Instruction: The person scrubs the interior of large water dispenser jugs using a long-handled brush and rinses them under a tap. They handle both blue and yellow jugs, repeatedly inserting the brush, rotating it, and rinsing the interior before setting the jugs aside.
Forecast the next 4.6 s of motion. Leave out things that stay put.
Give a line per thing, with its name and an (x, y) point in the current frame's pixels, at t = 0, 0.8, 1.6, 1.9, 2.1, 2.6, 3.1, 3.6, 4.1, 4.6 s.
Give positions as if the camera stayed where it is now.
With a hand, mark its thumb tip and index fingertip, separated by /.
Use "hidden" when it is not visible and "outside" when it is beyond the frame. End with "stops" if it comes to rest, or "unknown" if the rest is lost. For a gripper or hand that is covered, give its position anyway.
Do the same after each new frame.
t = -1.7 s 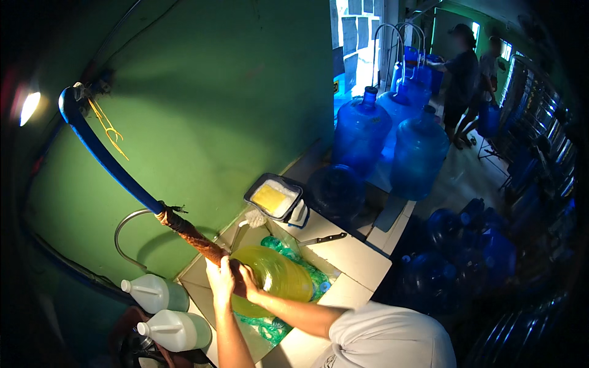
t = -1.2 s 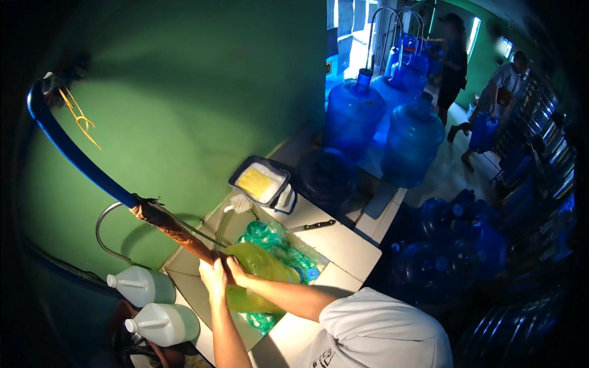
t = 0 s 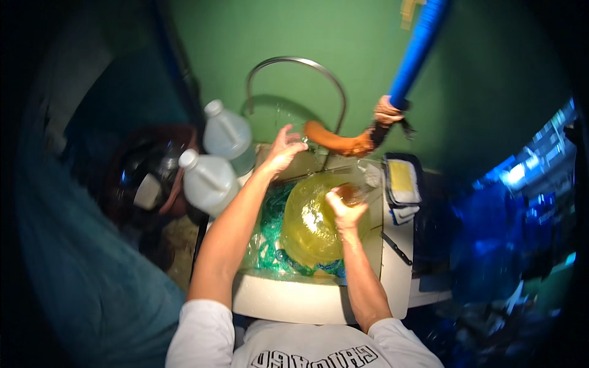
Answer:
yellow water jug: (322, 219) (328, 220) (259, 163) (255, 163) (253, 163) (260, 166) (286, 207) (338, 238) (329, 232) (326, 232)
blue hose with brown cloth sleeve: (361, 141) (372, 141) (372, 141) (372, 141) (372, 141) (372, 141) (372, 141) (372, 141) (367, 148) (346, 153)
left hand: (300, 151)/(288, 134) (251, 243)/(249, 192) (224, 330)/(221, 83) (166, 346)/(187, 63) (148, 348)/(163, 54) outside/(207, 60) outside/(249, 185) (299, 207)/(280, 180) (335, 135)/(348, 125) (325, 187)/(335, 176)
right hand: (331, 205)/(340, 198) (444, 235)/(430, 222) (326, 225)/(311, 217) (319, 225)/(305, 217) (316, 224)/(302, 216) (315, 221)/(300, 214) (318, 225)/(301, 219) (381, 233)/(383, 227) (317, 199)/(331, 192) (311, 204)/(316, 198)

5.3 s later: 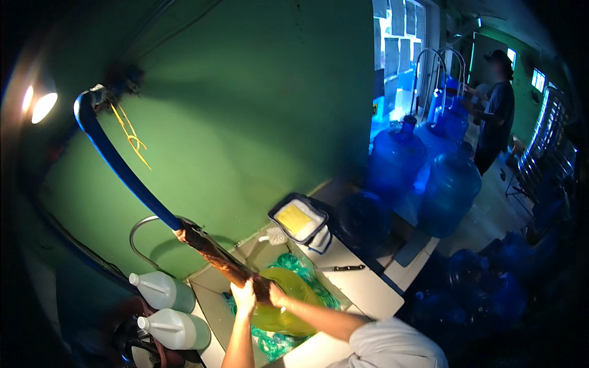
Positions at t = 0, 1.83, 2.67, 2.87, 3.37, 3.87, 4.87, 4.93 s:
yellow water jug: (285, 302) (273, 313) (307, 304) (283, 300) (226, 304) (212, 321) (240, 301) (243, 304)
left hand: (252, 276)/(251, 274) (242, 278)/(236, 276) (243, 322)/(236, 307) (223, 315)/(225, 298) (217, 366)/(184, 318) (188, 367)/(142, 319) (240, 359)/(203, 335) (244, 363)/(208, 340)
right hand: (249, 305)/(248, 295) (245, 304)/(242, 290) (387, 218)/(374, 216) (376, 187)/(362, 191) (318, 295)/(308, 294) (285, 299)/(277, 304) (316, 308)/(317, 306) (314, 307)/(315, 305)

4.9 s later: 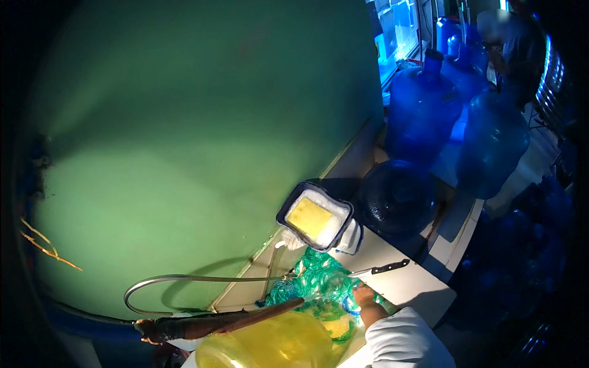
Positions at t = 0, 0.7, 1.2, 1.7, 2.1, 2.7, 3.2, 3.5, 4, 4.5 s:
yellow water jug: (270, 343) (264, 365) outside outside outside outside outside outside (257, 365) outside
small blue jug cap: (358, 286) (301, 294) (301, 297) (304, 302) (302, 298) (300, 299) (303, 295) (310, 294) hidden hidden
right hand: (355, 293)/(356, 290) (298, 286)/(295, 290) (298, 287)/(295, 292) (302, 294)/(300, 296) (299, 292)/(298, 294) (298, 300)/(294, 294) (304, 294)/(300, 292) (304, 288)/(304, 289) (312, 318)/(310, 324) (306, 325)/(294, 326)

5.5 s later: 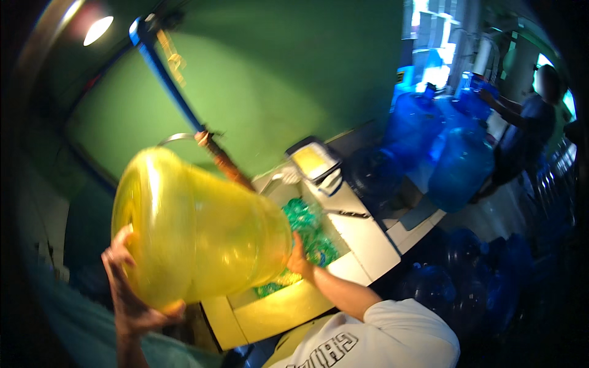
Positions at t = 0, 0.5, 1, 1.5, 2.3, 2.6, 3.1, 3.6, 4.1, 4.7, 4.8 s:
yellow water jug: (202, 235) (189, 203) (198, 203) (179, 241) (183, 255) (196, 251) (174, 243) (202, 249) (174, 212) (196, 222) (205, 223)
small blue jug cap: hidden hidden hidden hidden hidden hidden hidden (296, 245) (312, 258) hidden hidden
left hand: (184, 304)/(132, 249) (154, 272)/(119, 204) (153, 266)/(123, 192) (150, 291)/(115, 227) (149, 299)/(115, 244) (150, 299)/(115, 245) (154, 290)/(122, 236) (162, 287)/(129, 232) (143, 294)/(104, 214) (140, 285)/(99, 195) (143, 287)/(103, 198)
right hand: (294, 232)/(278, 234) (297, 227)/(296, 235) (276, 239)/(261, 237) (270, 259)/(259, 256) (265, 255)/(251, 255) (271, 254)/(256, 255) (272, 248)/(265, 249) (289, 254)/(293, 244) (305, 243)/(294, 251) (314, 230)/(294, 231) (329, 226)/(311, 226)

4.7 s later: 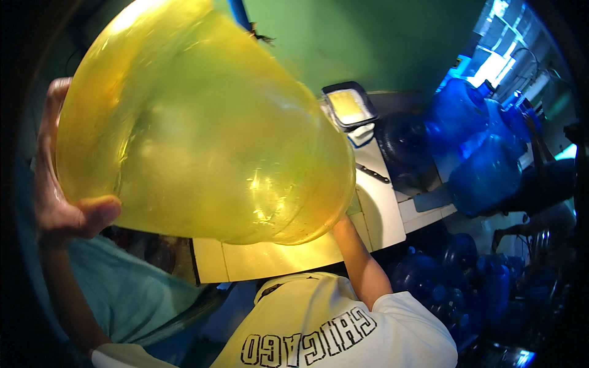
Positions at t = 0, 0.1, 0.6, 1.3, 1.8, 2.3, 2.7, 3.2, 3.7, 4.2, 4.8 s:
yellow water jug: (207, 138) (217, 141) (365, 196) (457, 176) (437, 161) stops
blue water jug: (419, 279) (419, 279) (419, 279) (419, 279) (421, 279) (503, 259) (302, 134) (271, 178) (278, 175) (273, 172) (270, 177)
blue hose with brown cloth sleeve: (281, 85) (281, 85) (281, 85) (281, 85) (281, 85) (281, 85) (281, 85) (277, 105) stops
yellow sponge: (343, 104) (343, 104) (343, 104) (343, 104) (343, 104) (343, 104) (343, 104) (343, 104) (342, 105) (346, 112) (307, 165)
left hand: (116, 206)/(93, 79) (121, 210)/(99, 88) (289, 258)/(282, 198) (333, 260)/(342, 223) (340, 251)/(349, 215) (343, 241)/(352, 208) (311, 227)/(334, 133) (290, 169)/(280, 155) (298, 187)/(291, 171) (303, 176)/(291, 163) (302, 202)/(302, 182)
right hand: (334, 177)/(312, 172) (350, 179)/(331, 173) (497, 214)/(487, 205) (488, 132)/(499, 129) (425, 285)/(436, 282) (526, 296)/(544, 289) (346, 213)/(371, 129) (261, 139)/(268, 145) (348, 115)/(344, 99) (342, 114)/(338, 109) (305, 169)/(303, 165)

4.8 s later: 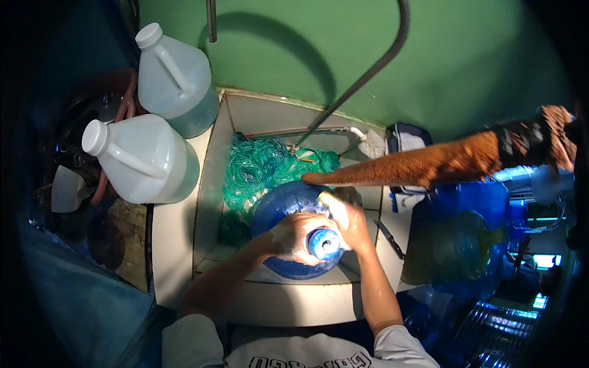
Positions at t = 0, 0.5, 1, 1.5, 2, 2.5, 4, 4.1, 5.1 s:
blue water jug: (297, 230) (279, 208) (267, 184) (259, 200) (287, 249) (259, 289) (300, 222) (299, 224) (302, 209)
blue hose with brown cloth sleeve: (437, 164) (437, 164) (437, 164) (437, 164) (437, 164) (437, 164) (422, 184) (423, 185) (393, 140)
yellow sponge: (335, 208) hidden hidden hidden (326, 269) (363, 264) (418, 174) stops
left hand: (319, 262)/(328, 238) (308, 261)/(316, 239) (318, 237)/(310, 211) (311, 228)/(284, 197) (257, 229)/(232, 207) (117, 334)/(92, 298) (337, 211)/(333, 182) (336, 213)/(332, 184) (236, 185)/(250, 183)
right hand: (331, 211)/(328, 202) (323, 209)/(316, 211) (306, 205)/(295, 208) (304, 212)/(293, 210) (318, 264)/(336, 243) (366, 233)/(354, 230) (305, 192)/(320, 185) (306, 196)/(321, 189) (292, 172)/(283, 160)

